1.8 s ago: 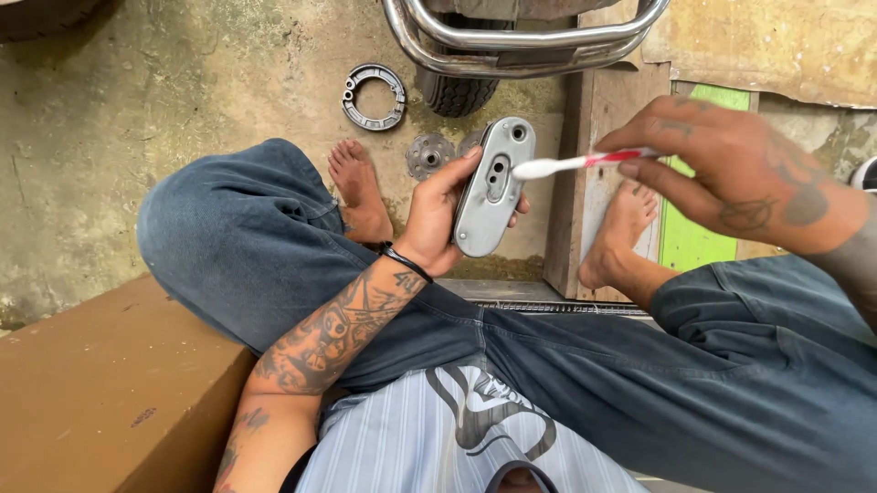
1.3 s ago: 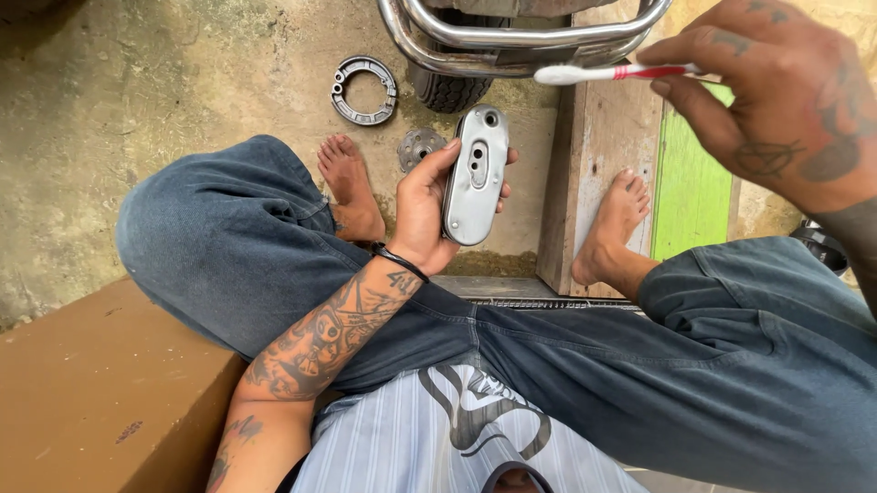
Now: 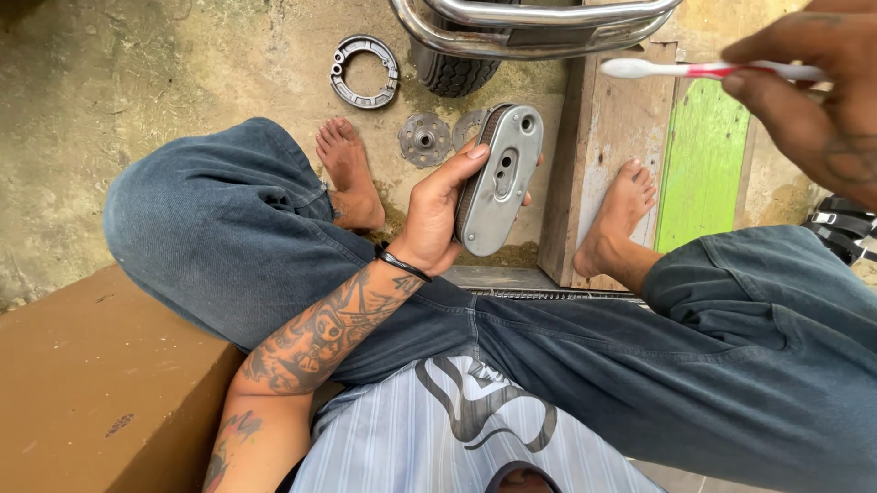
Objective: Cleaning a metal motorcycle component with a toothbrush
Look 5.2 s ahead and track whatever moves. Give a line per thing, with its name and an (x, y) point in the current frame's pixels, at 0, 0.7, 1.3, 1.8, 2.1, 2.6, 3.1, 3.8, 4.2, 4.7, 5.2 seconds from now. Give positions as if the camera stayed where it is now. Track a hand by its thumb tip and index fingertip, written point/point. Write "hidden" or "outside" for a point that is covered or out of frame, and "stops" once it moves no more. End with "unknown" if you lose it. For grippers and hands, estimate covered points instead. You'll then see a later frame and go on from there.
red and white toothbrush: (702, 70) (597, 164) (580, 189) (599, 126) (590, 137) (585, 162) (588, 142) (597, 133) (610, 102) (574, 174) (576, 167)
left hand: (481, 151)/(521, 141) (475, 150)/(527, 144) (473, 149)/(525, 139) (463, 149)/(516, 138) (461, 150)/(515, 138) (461, 150)/(513, 145) (463, 148)/(519, 136) (462, 143)/(509, 139) (463, 143)/(517, 126) (463, 143)/(504, 138) (465, 146)/(518, 129)
right hand: (713, 81)/(711, 59) (606, 176)/(596, 160) (591, 193)/(584, 175) (588, 152)/(592, 134) (587, 159)/(590, 140) (591, 169)/(595, 147) (585, 165)/(594, 140) (593, 158)/(596, 141) (592, 128)/(608, 117) (579, 183)/(580, 165) (578, 187)/(577, 165)

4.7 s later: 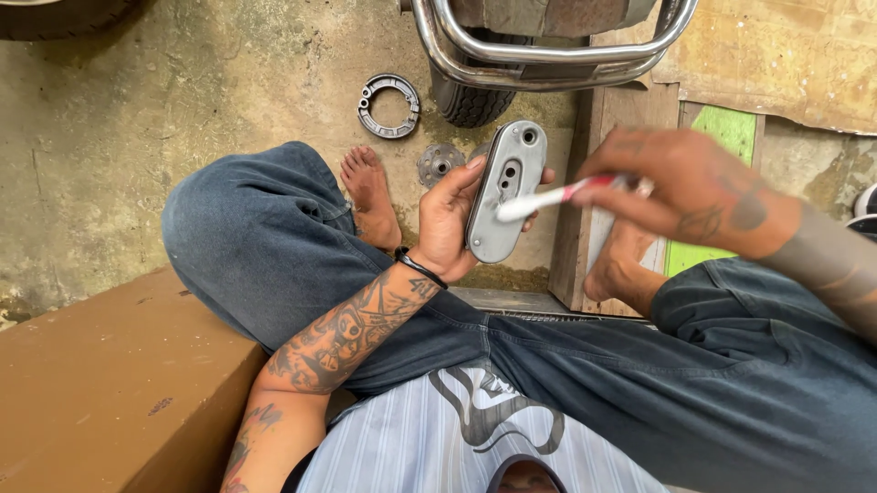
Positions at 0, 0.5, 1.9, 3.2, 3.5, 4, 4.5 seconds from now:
red and white toothbrush: (580, 189) (582, 183) (592, 161) (616, 131) (616, 132) (599, 162) (609, 155)
left hand: (480, 162)/(516, 159) (482, 164)/(529, 151) (489, 170)/(523, 166) (503, 194)/(537, 163) (503, 195)/(537, 164) (502, 194)/(538, 160) (499, 189)/(535, 161)
right hand: (584, 196)/(585, 182) (583, 200)/(583, 181) (590, 179)/(595, 165) (605, 146)/(618, 141) (604, 149)/(621, 141) (595, 171)/(606, 160) (603, 171)/(616, 159)

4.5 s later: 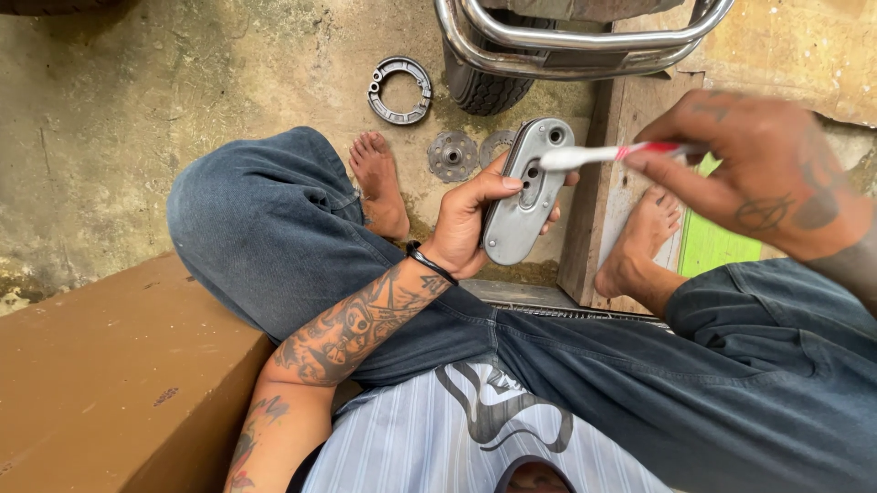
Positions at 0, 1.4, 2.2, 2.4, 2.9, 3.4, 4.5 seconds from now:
red and white toothbrush: (636, 151) (646, 147) (668, 121) (670, 124) (663, 135) (659, 137) (676, 132)
left hand: (516, 183)/(554, 154) (507, 165)/(550, 156) (513, 168)/(559, 153) (517, 171)/(559, 151) (519, 175)/(559, 152) (520, 179)/(558, 150) (526, 194)/(558, 150)
right hand: (628, 168)/(642, 155) (644, 157)/(661, 132) (653, 134)/(677, 117) (652, 139)/(677, 127) (653, 145)/(674, 128) (651, 145)/(673, 127) (660, 148)/(675, 130)

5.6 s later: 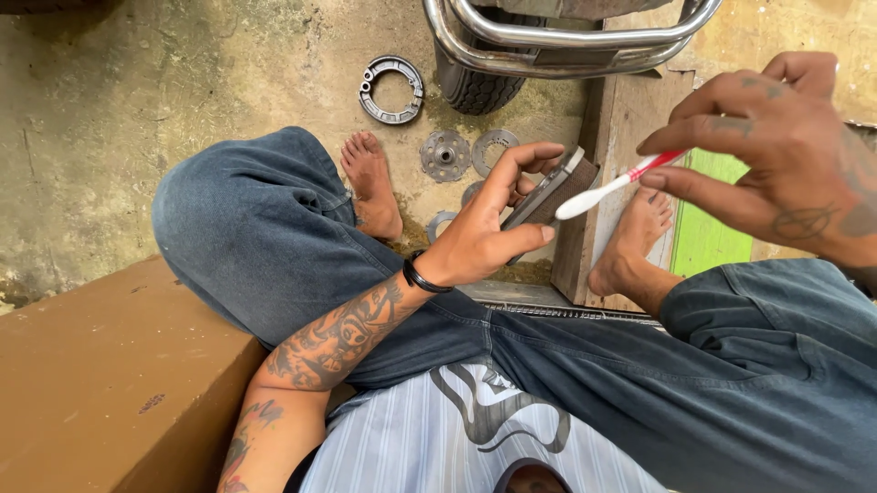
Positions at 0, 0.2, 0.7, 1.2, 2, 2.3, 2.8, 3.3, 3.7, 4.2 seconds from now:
oval metal air filter: (548, 200) (549, 203) (543, 203) (503, 187) (500, 185) (512, 198) (507, 199) (517, 199) (500, 211) (484, 195)
red and white toothbrush: (644, 167) (679, 133) (670, 130) (603, 190) (597, 234) (588, 250) (603, 199) (623, 167) (593, 155) (514, 179)
left hand: (546, 231)/(557, 152) (535, 241)/(564, 158) (526, 238)/(563, 158) (497, 166)/(514, 130) (480, 144)/(518, 139) (512, 173)/(540, 143) (512, 175)/(529, 157) (489, 169)/(539, 164) (506, 202)/(542, 158) (486, 179)/(517, 137)
right hand: (648, 171)/(648, 142) (669, 144)/(677, 109) (655, 142)/(660, 119) (602, 208)/(585, 195) (601, 249)/(571, 232) (592, 260)/(563, 243) (602, 223)/(574, 200) (613, 188)/(589, 167) (587, 170)/(589, 146) (584, 225)/(603, 171)

